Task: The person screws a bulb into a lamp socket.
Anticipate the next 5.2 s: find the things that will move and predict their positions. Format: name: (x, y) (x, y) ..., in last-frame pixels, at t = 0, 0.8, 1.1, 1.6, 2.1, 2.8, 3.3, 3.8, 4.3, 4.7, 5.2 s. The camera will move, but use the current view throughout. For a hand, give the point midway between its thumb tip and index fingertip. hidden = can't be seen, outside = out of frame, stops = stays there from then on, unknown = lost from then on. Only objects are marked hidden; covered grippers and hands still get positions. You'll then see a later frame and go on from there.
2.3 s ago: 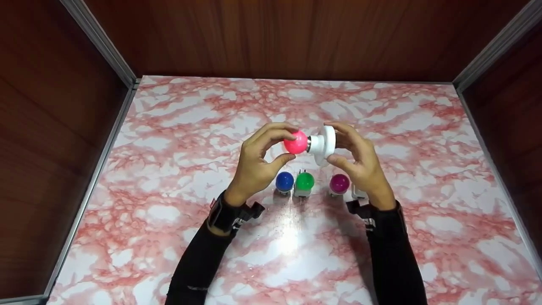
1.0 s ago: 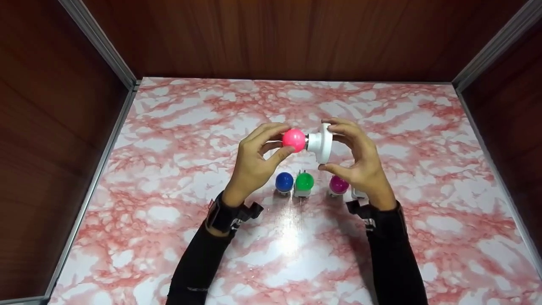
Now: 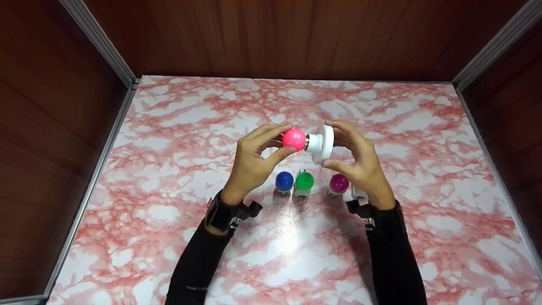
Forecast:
pink light bulb: (294, 139) (295, 140) (295, 140) (294, 140) (294, 141) (293, 140) (290, 150) (281, 160) (270, 177) (254, 182) (241, 188)
round white lamp socket: (323, 144) (323, 144) (323, 143) (322, 143) (322, 145) (320, 146) (312, 162) (296, 177) (280, 194) (261, 198) (244, 204)
left hand: (299, 136) (299, 136) (299, 135) (299, 136) (300, 137) (299, 135) (290, 146) (282, 156) (272, 172) (257, 178) (245, 183)
right hand: (328, 141) (328, 137) (329, 141) (328, 142) (328, 140) (326, 141) (319, 158) (306, 173) (292, 191) (272, 197) (252, 197)

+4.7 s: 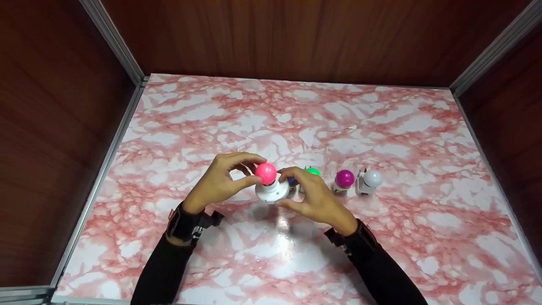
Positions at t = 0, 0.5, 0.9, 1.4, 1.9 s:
pink light bulb: (266, 174) (252, 180) stops
round white lamp socket: (272, 190) (253, 196) stops
left hand: (269, 170) (255, 176) (253, 177) stops
right hand: (282, 189) (261, 190) (259, 189) (264, 185) (269, 198)

